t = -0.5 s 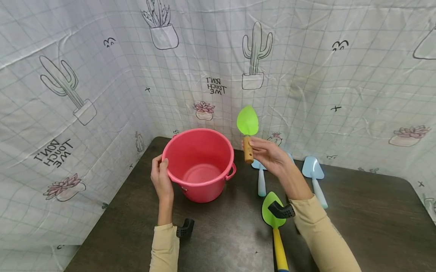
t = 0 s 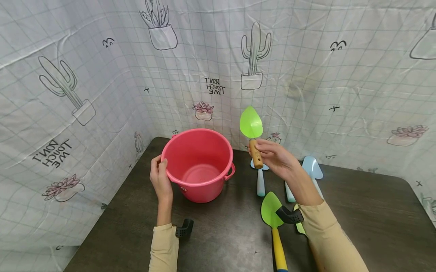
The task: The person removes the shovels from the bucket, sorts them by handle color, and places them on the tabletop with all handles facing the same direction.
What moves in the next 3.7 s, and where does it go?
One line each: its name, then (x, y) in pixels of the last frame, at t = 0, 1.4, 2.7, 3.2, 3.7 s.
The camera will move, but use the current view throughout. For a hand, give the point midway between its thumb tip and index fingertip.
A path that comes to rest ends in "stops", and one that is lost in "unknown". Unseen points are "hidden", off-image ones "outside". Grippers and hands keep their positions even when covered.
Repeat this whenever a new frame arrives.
green pointed shovel with wooden handle: (253, 137) (270, 146) (286, 160) (290, 168) (299, 178)
right hand: (260, 143) (280, 153) (297, 169) (300, 177) (309, 186)

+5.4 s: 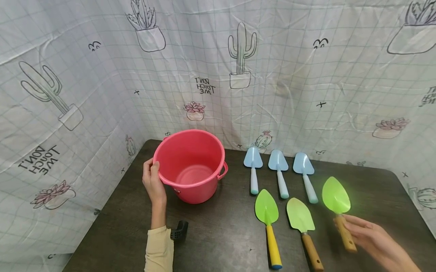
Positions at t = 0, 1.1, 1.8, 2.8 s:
green pointed shovel with wooden handle: (339, 212) hidden (340, 231) (339, 233)

